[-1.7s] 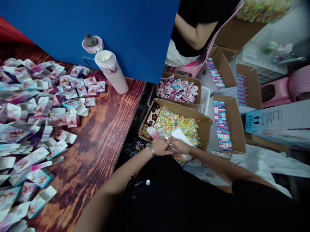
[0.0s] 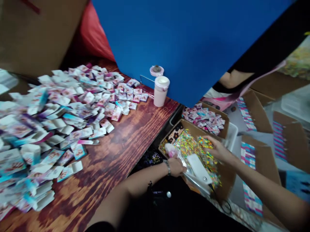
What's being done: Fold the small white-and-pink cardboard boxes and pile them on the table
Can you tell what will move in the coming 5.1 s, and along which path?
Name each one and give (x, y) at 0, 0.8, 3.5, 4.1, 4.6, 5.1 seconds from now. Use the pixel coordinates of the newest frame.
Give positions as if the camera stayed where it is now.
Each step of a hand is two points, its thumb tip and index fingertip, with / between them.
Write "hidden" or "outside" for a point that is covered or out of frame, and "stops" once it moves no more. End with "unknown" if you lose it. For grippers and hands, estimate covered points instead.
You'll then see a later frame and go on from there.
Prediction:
clear plastic bag of white cards: (195, 171) (194, 167) (195, 169) (197, 171) (197, 176) (189, 167)
handful of small yellow multicolored packets: (204, 143) (133, 123) hidden hidden hidden hidden
handful of small yellow multicolored packets: hidden hidden (190, 138) (194, 140) (170, 127) (140, 111)
left hand: (182, 175)/(182, 171) (183, 175)/(182, 172) (182, 173)/(184, 170) (184, 177)/(192, 166) (187, 179)/(192, 164) (174, 173)/(177, 159)
right hand: (204, 147)/(199, 137) (134, 123)/(127, 116) (182, 143)/(184, 140) (197, 142)/(195, 135) unknown

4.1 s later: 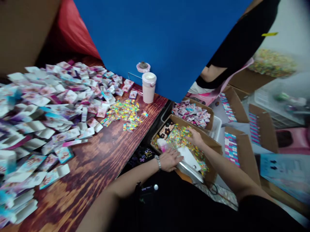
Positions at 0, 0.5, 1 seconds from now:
clear plastic bag of white cards: (187, 162) (188, 166) (180, 158)
handful of small yellow multicolored packets: (184, 134) (162, 124) (131, 109)
left hand: (176, 169)/(184, 158) (179, 170)/(183, 156) (167, 165)/(169, 152)

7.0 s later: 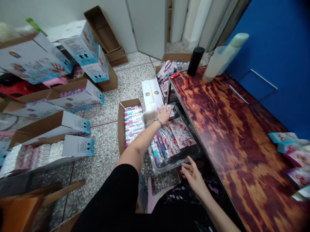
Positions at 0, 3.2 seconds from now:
wrapped pack of small pink boxes: (168, 113) (157, 92)
left hand: (170, 123)/(171, 107) (170, 142)/(157, 136)
right hand: (183, 166)/(188, 157) (196, 135)/(198, 124)

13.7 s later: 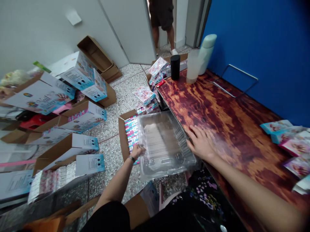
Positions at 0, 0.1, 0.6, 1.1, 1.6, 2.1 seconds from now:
clear plastic tub: (162, 144) (160, 150) (129, 160) (126, 152) (126, 149) (126, 149)
left hand: (145, 148)/(144, 147) (139, 152)/(138, 149) (110, 166)/(107, 162) (114, 146)/(109, 144) (169, 136)/(166, 133) (172, 134)/(170, 133)

